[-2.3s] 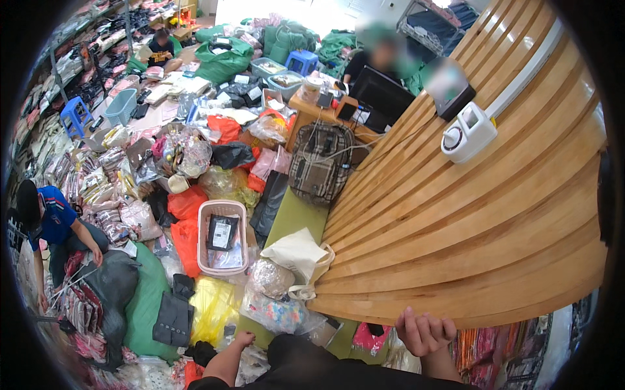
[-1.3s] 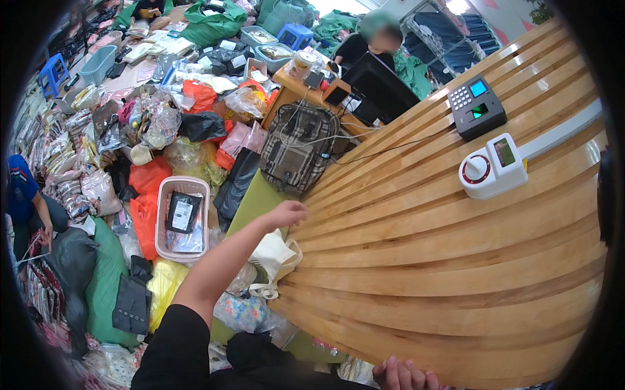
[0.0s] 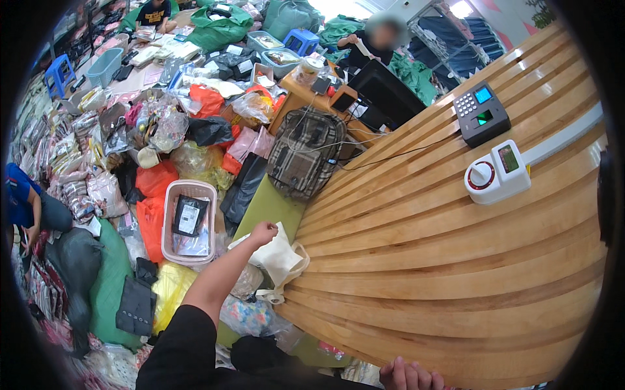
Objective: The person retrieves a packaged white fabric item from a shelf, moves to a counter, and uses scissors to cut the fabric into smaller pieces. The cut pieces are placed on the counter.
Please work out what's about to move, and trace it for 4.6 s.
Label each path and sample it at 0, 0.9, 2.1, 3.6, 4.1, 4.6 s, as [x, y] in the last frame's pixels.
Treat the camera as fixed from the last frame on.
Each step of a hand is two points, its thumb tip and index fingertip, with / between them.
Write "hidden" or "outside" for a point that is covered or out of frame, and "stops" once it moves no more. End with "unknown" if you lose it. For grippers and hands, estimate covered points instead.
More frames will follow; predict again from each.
white paper-like sheets: hidden hidden [333, 104] [295, 144] [280, 185] [279, 180]
left hand: [276, 231]/[276, 231] [291, 219]/[290, 217] [333, 120]/[331, 107] [295, 140]/[297, 141] [271, 190]/[276, 190] [271, 184]/[275, 183]
right hand: [391, 366]/[399, 361] [395, 366]/[400, 363] [378, 356]/[392, 340] [395, 361]/[413, 353] [400, 362]/[418, 357] [397, 364]/[418, 358]

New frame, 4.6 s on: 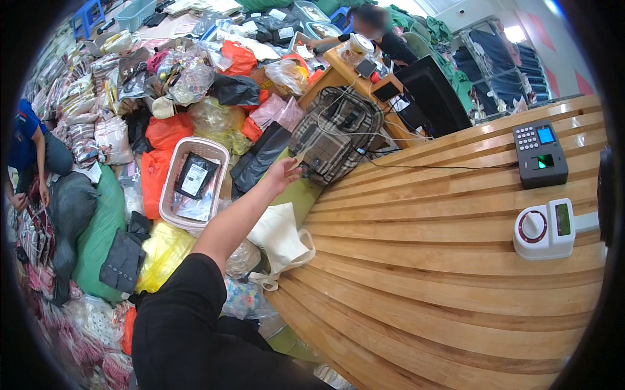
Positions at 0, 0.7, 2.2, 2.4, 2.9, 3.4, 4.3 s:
white paper-like sheets: [300, 158] [301, 70] [212, 303] [189, 326] [146, 351] [149, 354] [175, 378]
scissors with blue and yellow handles: hidden hidden [213, 327] [190, 362] [159, 378] [160, 378] [153, 382]
left hand: [291, 160]/[295, 160] [314, 70]/[310, 70] [214, 324]/[209, 298] [186, 358]/[187, 339] [162, 380]/[153, 362] [165, 381]/[162, 376] outside
right hand: outside outside [289, 377]/[299, 369] [203, 317]/[201, 305] [148, 349]/[143, 333] [144, 353]/[142, 335] [172, 361]/[164, 345]

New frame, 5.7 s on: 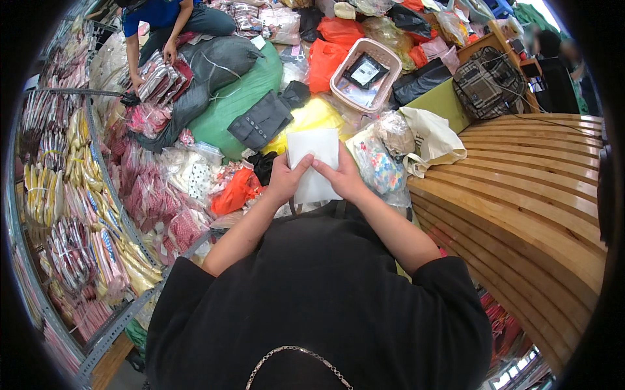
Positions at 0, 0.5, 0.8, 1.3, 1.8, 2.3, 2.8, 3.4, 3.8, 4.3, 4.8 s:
white paper-like sheets: [313, 165] [318, 183] [319, 186] [320, 182] [325, 154] [318, 173] [319, 202] [323, 192] [308, 161] [299, 150] [298, 160]
scissors with blue and yellow handles: [292, 205] [288, 209] [291, 211] [294, 216] [301, 199] [285, 202] [277, 211] [283, 209] [287, 205] [292, 200] [297, 196]
left hand: [308, 155]/[309, 154] [312, 168]/[314, 165] [311, 168]/[314, 165] [310, 163]/[313, 168] [304, 164]/[303, 148] [303, 167]/[306, 157] [303, 192]/[307, 176] [307, 186]/[309, 178] [302, 157]/[309, 155] [300, 154]/[314, 157] [289, 146]/[304, 138]
right hand: [317, 158]/[323, 139] [329, 164]/[329, 141] [330, 165]/[336, 142] [335, 156]/[338, 139] [354, 142]/[356, 135] [332, 160]/[329, 151] [337, 189]/[332, 179] [339, 190]/[335, 182] [332, 168]/[330, 148] [315, 170]/[309, 144] [324, 175]/[322, 147]

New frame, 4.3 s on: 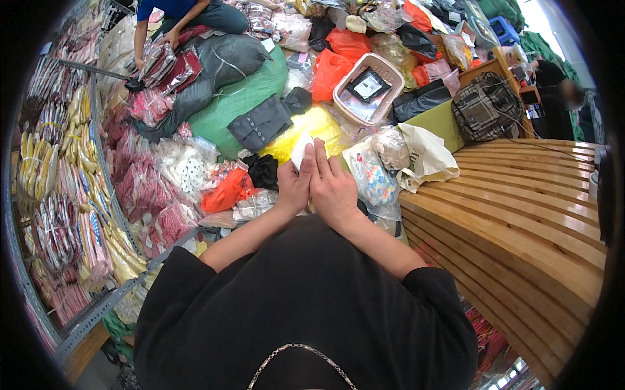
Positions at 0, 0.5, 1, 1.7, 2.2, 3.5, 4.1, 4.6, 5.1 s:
white paper-like sheets: [303, 151] [301, 161] [299, 173] [302, 170] [291, 174] [308, 169] [317, 193] stops
scissors with blue and yellow handles: [290, 201] [296, 196] [292, 203] [297, 204] [266, 174] [279, 196] [280, 197] [275, 197] [269, 209]
left hand: [304, 155]/[316, 160] [294, 147]/[309, 141] [293, 155]/[310, 149] [292, 157]/[310, 153] [288, 173]/[288, 169] [294, 166]/[299, 169] [295, 186]/[310, 182] [293, 187]/[307, 190] [307, 172]/[318, 182]
right hand: [316, 173]/[314, 147] [325, 178]/[325, 151] [310, 168]/[307, 172] [315, 163]/[311, 167] [302, 182]/[308, 185] [312, 175]/[305, 172] [331, 193]/[318, 186] [337, 191]/[325, 190] [341, 192]/[322, 189]

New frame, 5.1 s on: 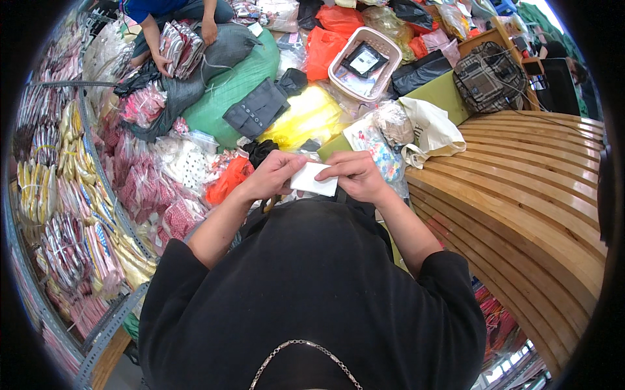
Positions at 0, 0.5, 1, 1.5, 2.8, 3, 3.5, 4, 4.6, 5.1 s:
white paper-like sheets: [313, 178] [316, 177] [310, 175] [312, 180] [311, 167] [310, 166] [280, 115] [286, 117] [302, 141] [303, 153]
scissors with blue and yellow handles: [269, 201] [270, 205] [273, 159] [272, 155] [270, 189] [281, 190] [299, 161] [342, 152] [340, 143] [340, 131]
left hand: [304, 159]/[317, 168] [306, 166]/[313, 175] [309, 177]/[312, 175] [304, 184]/[302, 185] [305, 161]/[304, 159] [304, 151]/[309, 150] [275, 113]/[286, 113] [275, 115]/[281, 103] [277, 138]/[300, 129] [308, 147]/[308, 139]
right hand: [342, 177]/[322, 176] [344, 174]/[322, 176] [324, 178]/[318, 170] [320, 186]/[320, 182] [332, 155]/[316, 167] [319, 165]/[313, 169] [304, 178]/[305, 152] [331, 167]/[334, 146] [335, 150]/[343, 132] [338, 142]/[338, 121]

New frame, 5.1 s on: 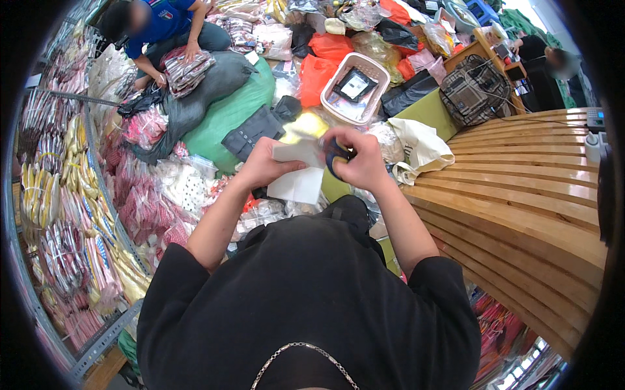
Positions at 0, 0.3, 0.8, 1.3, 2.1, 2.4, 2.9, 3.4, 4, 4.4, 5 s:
white paper-like sheets: [298, 171] [296, 155] [303, 168] [300, 137] [314, 141] [315, 140] [314, 141] [312, 138] [312, 138] [310, 136] [317, 141]
scissors with blue and yellow handles: [330, 148] [336, 156] [330, 144] [331, 198] [328, 184] [328, 183] [329, 185] [328, 183] stops
left hand: [302, 165]/[302, 158] [300, 151]/[295, 142] [289, 163]/[290, 161] [284, 140]/[283, 140] [299, 142]/[297, 144] [300, 141]/[298, 143] [298, 142]/[296, 144] [296, 141]/[296, 141] [296, 141]/[295, 142] [294, 140]/[292, 143] [302, 143]/[301, 143]
right hand: [329, 159]/[328, 139] [322, 165]/[333, 150] [339, 157]/[334, 138] [330, 211]/[326, 201] [323, 192]/[316, 189] [322, 192]/[317, 189] [321, 195]/[319, 193] [319, 195]/[319, 191] [321, 194]/[319, 193] [323, 192]/[319, 194] [326, 190]/[321, 191]

